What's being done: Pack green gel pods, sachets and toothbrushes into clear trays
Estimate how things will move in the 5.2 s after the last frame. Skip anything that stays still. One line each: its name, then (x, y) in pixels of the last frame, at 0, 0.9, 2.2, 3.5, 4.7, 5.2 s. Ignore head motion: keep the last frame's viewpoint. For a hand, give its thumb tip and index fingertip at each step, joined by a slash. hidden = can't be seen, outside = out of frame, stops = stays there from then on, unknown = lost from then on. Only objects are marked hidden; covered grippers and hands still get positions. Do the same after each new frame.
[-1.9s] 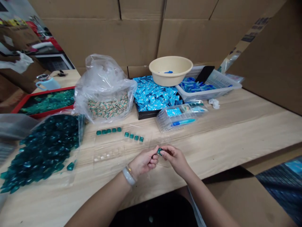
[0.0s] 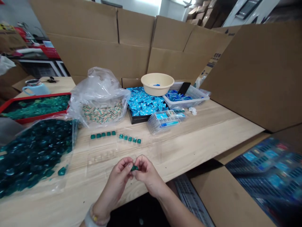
green gel pod: (134, 168) (129, 163) hidden (125, 167) stops
green gel pod: hidden hidden hidden (78, 178) (80, 165) (80, 165)
green gel pod: hidden hidden hidden hidden (83, 177) (94, 161)
left hand: (135, 164)/(134, 163) (129, 162)/(129, 170) (46, 166)/(46, 161) (80, 177)/(84, 177) (85, 175)/(89, 176) (85, 167)/(90, 164)
right hand: (132, 173)/(138, 167) (132, 164)/(131, 163) (55, 150)/(49, 151) (79, 180)/(78, 176) (83, 177)/(81, 176) (93, 164)/(96, 163)

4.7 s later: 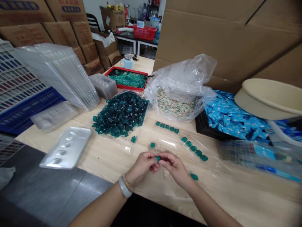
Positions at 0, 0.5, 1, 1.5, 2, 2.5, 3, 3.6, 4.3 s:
green gel pod: (158, 158) (158, 145) (159, 145) stops
green gel pod: (134, 139) (134, 139) (133, 137) (143, 144) (163, 156) (165, 147) hidden hidden (167, 146)
left hand: (160, 158)/(161, 160) (152, 146)/(155, 145) (132, 140)/(135, 138) (143, 144)/(147, 143) (163, 155)/(165, 158) (151, 141)/(154, 137) (132, 125)/(134, 122) (124, 121)/(127, 118) (127, 121)/(128, 119)
right hand: (161, 160)/(156, 156) (157, 147)/(158, 147) (148, 144)/(146, 140) (143, 145)/(143, 144) (168, 156)/(165, 154) (164, 148)/(163, 142) (138, 126)/(135, 123) (131, 121)/(129, 120) (130, 124)/(130, 121)

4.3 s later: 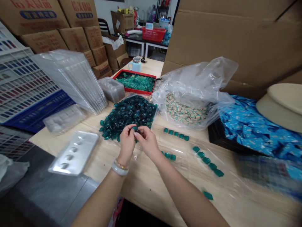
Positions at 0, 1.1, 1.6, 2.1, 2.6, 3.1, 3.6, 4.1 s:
green gel pod: (136, 129) (192, 178) (181, 163) (184, 160) (179, 157) stops
green gel pod: hidden hidden (180, 171) (171, 159) (197, 166) (191, 163) (185, 160) (185, 160)
left hand: (134, 129)/(135, 126) (205, 186)/(200, 189) (187, 159)/(185, 165) (175, 160)/(176, 157) (184, 171)/(186, 172) (168, 149)/(167, 152) (120, 124)/(119, 124) (130, 147)/(133, 144)
right hand: (137, 132)/(137, 129) (199, 177)/(198, 180) (190, 168)/(184, 162) (183, 162)/(179, 155) (196, 170)/(192, 166) (200, 164)/(197, 157) (174, 199)/(171, 186) (138, 138)/(135, 132)

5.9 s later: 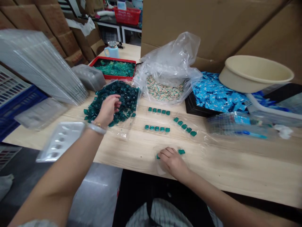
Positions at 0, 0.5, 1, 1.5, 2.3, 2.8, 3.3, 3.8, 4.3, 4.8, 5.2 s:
green gel pod: (159, 156) (154, 152) stops
green gel pod: hidden (140, 132) (134, 130) (140, 130) (148, 135) (151, 140) (162, 147) (192, 143) (169, 156) (163, 163) (161, 152)
green gel pod: hidden hidden hidden hidden hidden hidden hidden (131, 130) (161, 148) (158, 156) (148, 148)
left hand: (120, 101)/(122, 99) (139, 134)/(140, 131) (132, 132)/(135, 127) (137, 130)/(137, 125) (149, 130)/(148, 136) (148, 132)/(146, 139) (166, 135)/(164, 147) (148, 126)/(145, 132) (171, 152)/(164, 152) (164, 158)/(163, 159) (149, 145)/(149, 151)
right hand: (161, 158)/(158, 158) (152, 145)/(148, 139) (134, 133)/(136, 129) (138, 133)/(140, 133) (145, 136)/(148, 138) (171, 135)/(168, 134) (159, 149)/(163, 150) (187, 140)/(188, 144) (171, 152)/(172, 159) (167, 163)/(162, 161) (160, 153)/(160, 151)

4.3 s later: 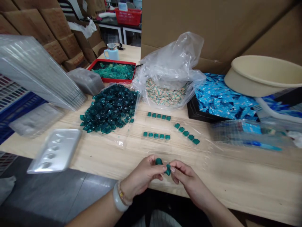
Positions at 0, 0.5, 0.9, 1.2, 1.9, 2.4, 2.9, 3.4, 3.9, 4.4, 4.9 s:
green gel pod: (168, 170) (161, 178) (160, 162) stops
green gel pod: (159, 162) (155, 170) (145, 159) (154, 161) (172, 158) (164, 164) stops
left hand: (169, 169)/(162, 168) (161, 175)/(161, 174) (146, 158)/(146, 163) (157, 164)/(156, 167) (168, 162)/(168, 160) (161, 170)/(163, 165) (100, 120)/(102, 119) (101, 118)/(104, 120) (92, 127)/(92, 129) (82, 126)/(83, 126) (110, 116)/(111, 121)
right hand: (169, 167)/(171, 175) (165, 180)/(160, 177) (158, 164)/(159, 162) (162, 166)/(160, 165) (172, 165)/(170, 162) (165, 169)/(163, 163) (131, 136)/(130, 133) (114, 118)/(112, 115) (109, 114)/(108, 114) (99, 117)/(100, 119) (110, 123)/(114, 125)

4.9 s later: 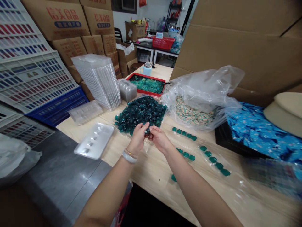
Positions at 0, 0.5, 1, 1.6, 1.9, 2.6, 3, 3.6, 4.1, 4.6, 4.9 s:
green gel pod: (148, 131) (163, 144) (193, 167) (210, 200) (201, 193) hidden hidden (215, 199) hidden hidden hidden
green gel pod: hidden hidden (193, 164) (191, 147) (207, 162) (268, 224) (273, 221) (249, 209) (244, 205) (239, 201) (235, 197)
green gel pod: hidden hidden hidden hidden hidden hidden hidden hidden (149, 136) (154, 129) (158, 132)
left hand: (149, 123)/(147, 127) (158, 132)/(159, 135) (187, 147)/(184, 153) (184, 142)/(180, 143) (157, 124)/(152, 123) (256, 216)/(247, 218) (254, 206)/(255, 214) (215, 178)/(216, 180) (149, 140)/(149, 136) (155, 133)/(155, 128) (161, 133)/(161, 131)
right hand: (149, 129)/(150, 131) (159, 146)/(163, 148) (198, 169)/(197, 173) (212, 194)/(214, 200) (203, 187)/(201, 191) (255, 225)/(246, 209) (264, 221)/(253, 212) (248, 216)/(247, 209) (156, 130)/(153, 127) (158, 133)/(157, 129) (162, 136)/(162, 133)

